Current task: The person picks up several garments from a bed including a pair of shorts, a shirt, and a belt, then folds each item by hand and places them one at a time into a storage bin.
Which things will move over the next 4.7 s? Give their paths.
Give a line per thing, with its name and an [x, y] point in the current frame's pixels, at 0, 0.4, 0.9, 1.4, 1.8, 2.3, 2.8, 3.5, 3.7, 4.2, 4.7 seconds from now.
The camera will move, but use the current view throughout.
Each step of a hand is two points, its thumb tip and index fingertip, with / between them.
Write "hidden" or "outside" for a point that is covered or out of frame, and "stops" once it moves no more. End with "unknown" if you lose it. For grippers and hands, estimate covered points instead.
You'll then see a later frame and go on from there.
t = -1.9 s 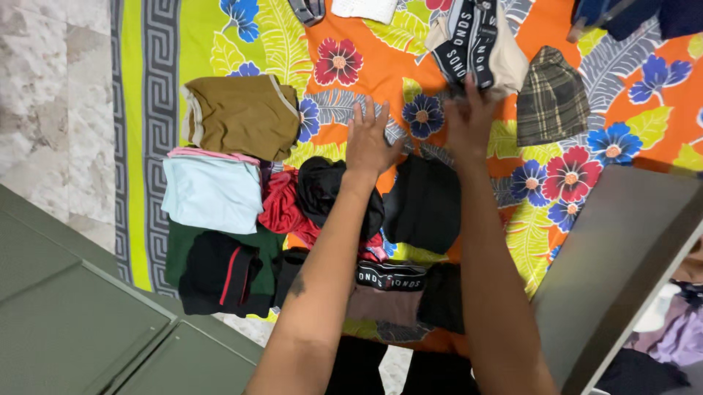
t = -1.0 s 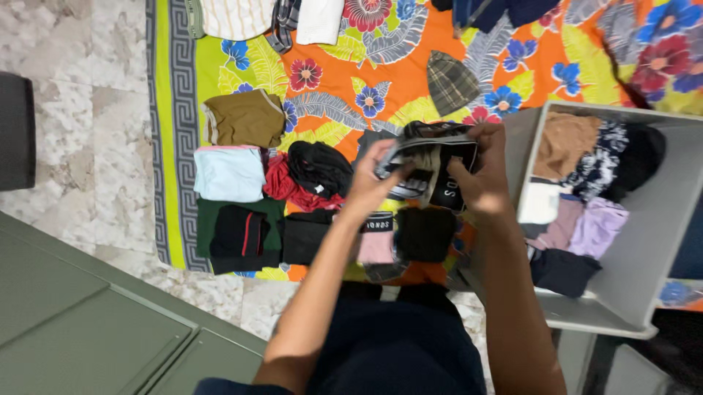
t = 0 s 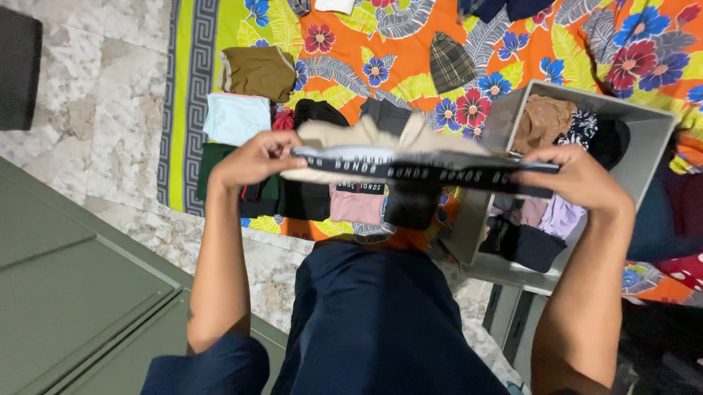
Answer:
beige boxer briefs with black waistband: [404, 151] [390, 136] [399, 93] [395, 97] [394, 101] [412, 86] [405, 67] [420, 82] [414, 88] [412, 85] [413, 76]
left hand: [304, 166]/[301, 163] [323, 75]/[318, 74] [350, 95]/[334, 81] [326, 81]/[321, 86] [306, 82]/[305, 89] [356, 91]/[361, 83] [382, 97]/[392, 85] [392, 86]/[389, 79] [391, 59]/[379, 49] [395, 69]/[377, 35] [369, 114]/[370, 95]
right hand: [522, 178]/[519, 173] [481, 106]/[481, 108] [410, 88]/[422, 75] [430, 150]/[435, 150] [464, 165]/[473, 167] [358, 58]/[381, 41] [418, 42]/[426, 34] [424, 53]/[424, 56] [399, 47]/[402, 46] [413, 43]/[422, 32] [400, 116]/[409, 118]

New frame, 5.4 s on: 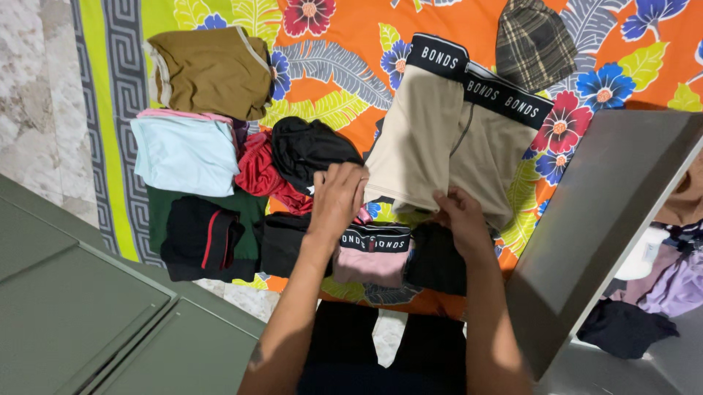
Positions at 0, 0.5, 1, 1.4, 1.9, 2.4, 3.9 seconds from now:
beige boxer briefs with black waistband: [450, 134] [444, 137] [432, 132] [439, 131] [444, 134] [451, 140] [418, 138]
left hand: [368, 181]/[368, 173] [354, 185]/[355, 175] [409, 185]/[411, 156] [435, 185]/[433, 147] [502, 222]/[502, 196] [508, 214]/[490, 200] [379, 178]/[365, 166]
right hand: [437, 194]/[436, 196] [426, 192]/[424, 190] [442, 116]/[450, 97] [430, 72]/[444, 35] [532, 139]/[536, 137] [538, 114]/[543, 110] [444, 81]/[448, 74]

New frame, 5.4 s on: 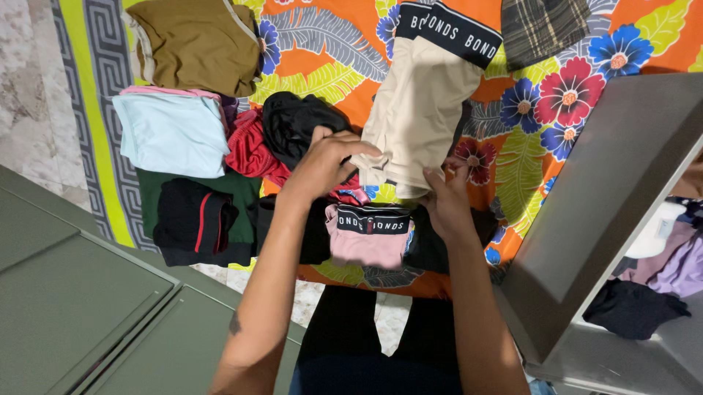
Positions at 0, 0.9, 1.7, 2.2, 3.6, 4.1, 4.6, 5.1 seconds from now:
beige boxer briefs with black waistband: [425, 101] [438, 87] [450, 47] [494, 178] [435, 218] [417, 219] [428, 213] [428, 213]
left hand: [350, 170]/[376, 157] [403, 98]/[396, 69] [446, 32]/[444, 36] [457, 164]/[444, 121] [380, 288]/[366, 249] [383, 244]/[372, 208] [444, 10]/outside outside
right hand: [428, 169]/[443, 159] [500, 102]/[466, 98] [412, 93]/[467, 31] [539, 193]/[521, 155] [451, 274]/[438, 267] [467, 221]/[454, 215] [507, 52]/[496, 45] outside

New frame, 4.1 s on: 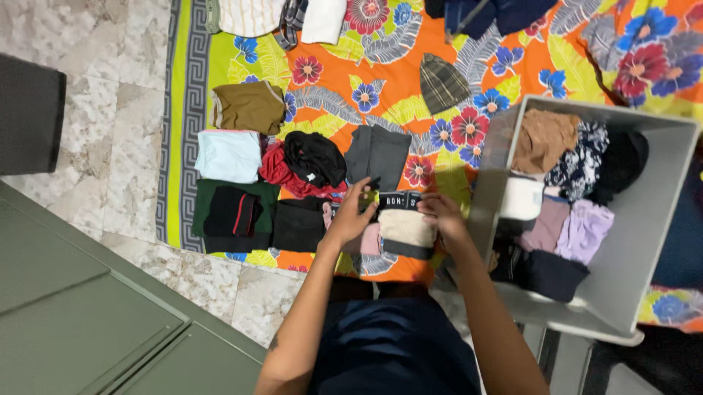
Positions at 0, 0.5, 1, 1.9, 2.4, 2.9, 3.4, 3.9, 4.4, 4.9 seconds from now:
navy blue bra: hidden outside outside [441, 103] [410, 244] [399, 276] [405, 277] [450, 282] [446, 245] [454, 250]
left hand: [375, 205]/[368, 179] [410, 82]/[375, 48] [415, 72]/[377, 46] [409, 88]/[409, 116] [411, 234]/[436, 153] [469, 260]/[482, 192] [438, 224]/[464, 240] [413, 326]/[495, 262] [376, 241]/[407, 222] [435, 279]/[434, 209]
right hand: [433, 199]/[425, 198] [449, 103]/[443, 100] outside [454, 131]/[460, 131] [431, 256]/[430, 261] [441, 301]/[420, 297] [428, 302]/[424, 285] [490, 297]/[500, 250] [518, 247]/[532, 240] [495, 246]/[512, 239]

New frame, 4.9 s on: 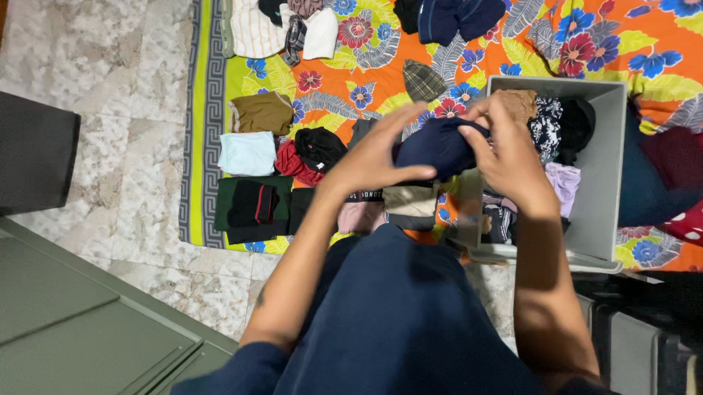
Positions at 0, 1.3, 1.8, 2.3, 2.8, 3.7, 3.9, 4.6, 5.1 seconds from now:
navy blue bra: [437, 148] [428, 183] [424, 158] [413, 127] [385, 102] [450, 152] [474, 154] [429, 142] [432, 148]
left hand: [427, 172]/[418, 115] [413, 172]/[423, 157] [399, 143]/[414, 124] [376, 121]/[404, 119] [333, 103]/[354, 93] [433, 152]/[437, 126] [446, 153]/[452, 122] [395, 135]/[400, 120] [407, 152]/[410, 117]
right hand: [465, 128]/[475, 116] [464, 157]/[461, 149] [448, 178]/[437, 154] [441, 182]/[425, 180] [458, 174]/[447, 179] [490, 135]/[472, 133] [505, 118]/[492, 109] [485, 173]/[489, 146] [436, 186]/[435, 172]

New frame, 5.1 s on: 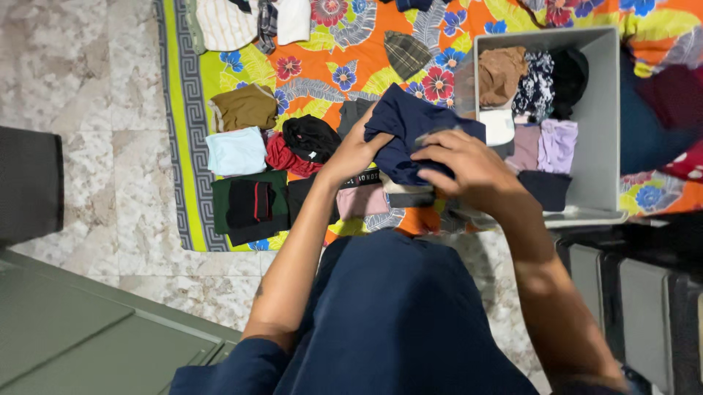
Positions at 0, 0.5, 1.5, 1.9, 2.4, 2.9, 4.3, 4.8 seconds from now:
navy blue bra: [417, 129] [450, 138] [577, 103] [558, 42] [541, 55] [541, 60] [402, 45] hidden
left hand: [393, 136]/[391, 99] [420, 136]/[418, 106] [520, 117]/[509, 111] [537, 73]/[535, 44] [521, 78]/[516, 55] [525, 71]/[521, 53] [258, 85]/[250, 74] [250, 86]/[243, 80]
right hand: [426, 169]/[424, 155] [513, 144]/[506, 139] [589, 131]/[596, 121] [535, 99]/[528, 67] [522, 83]/[524, 52] [518, 97]/[524, 57] [262, 71]/[255, 64] [257, 53]/[257, 37]

